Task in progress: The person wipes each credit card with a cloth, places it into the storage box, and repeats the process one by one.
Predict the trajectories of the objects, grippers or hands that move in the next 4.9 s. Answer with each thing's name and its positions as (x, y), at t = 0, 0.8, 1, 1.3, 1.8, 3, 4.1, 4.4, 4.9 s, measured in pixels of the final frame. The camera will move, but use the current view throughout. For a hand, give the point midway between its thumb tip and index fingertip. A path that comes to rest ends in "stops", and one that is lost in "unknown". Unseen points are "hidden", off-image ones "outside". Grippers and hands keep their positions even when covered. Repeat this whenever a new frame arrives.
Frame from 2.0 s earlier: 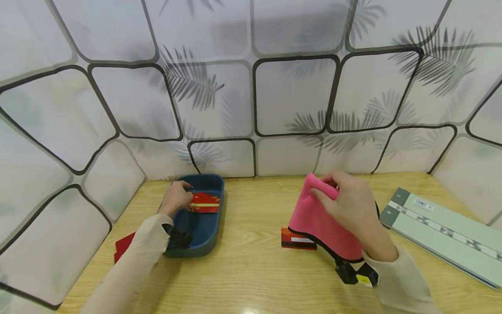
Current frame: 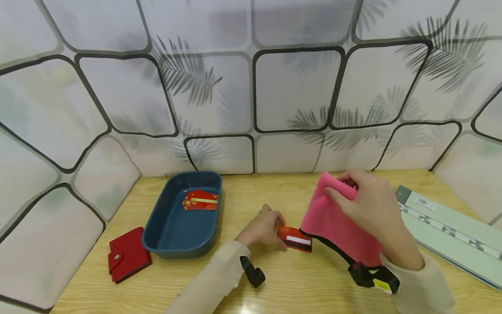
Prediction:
pink cloth with black trim: (337, 222) (333, 223) (329, 224) (323, 219) (308, 236) (316, 234) (334, 244) (332, 266) (316, 252)
red credit card with gold stripe: (295, 238) (288, 222) (285, 212) (283, 196) (297, 194) (288, 204) (279, 188) (281, 183) (285, 191)
left hand: (285, 236) (278, 220) (274, 207) (268, 188) (279, 193) (276, 197) (265, 179) (266, 180) (271, 191)
right hand: (331, 187) (323, 190) (320, 192) (318, 190) (295, 211) (310, 203) (318, 217) (314, 236) (299, 226)

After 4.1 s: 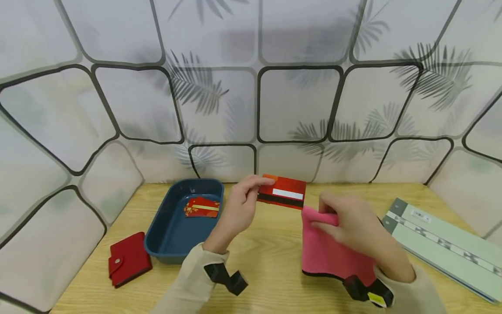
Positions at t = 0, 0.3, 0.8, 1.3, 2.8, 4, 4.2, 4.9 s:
pink cloth with black trim: (333, 249) (331, 270) (315, 255) (311, 241) (343, 228) (330, 236) (328, 237) (324, 238)
red credit card with gold stripe: (282, 192) (284, 187) (287, 195) (295, 203) (287, 209) (197, 204) (198, 207) (204, 207)
left hand: (268, 185) (269, 186) (273, 196) (292, 203) (274, 200) (185, 197) (185, 200) (190, 197)
right hand: (317, 222) (313, 240) (300, 230) (295, 215) (332, 195) (312, 209) (311, 211) (304, 214)

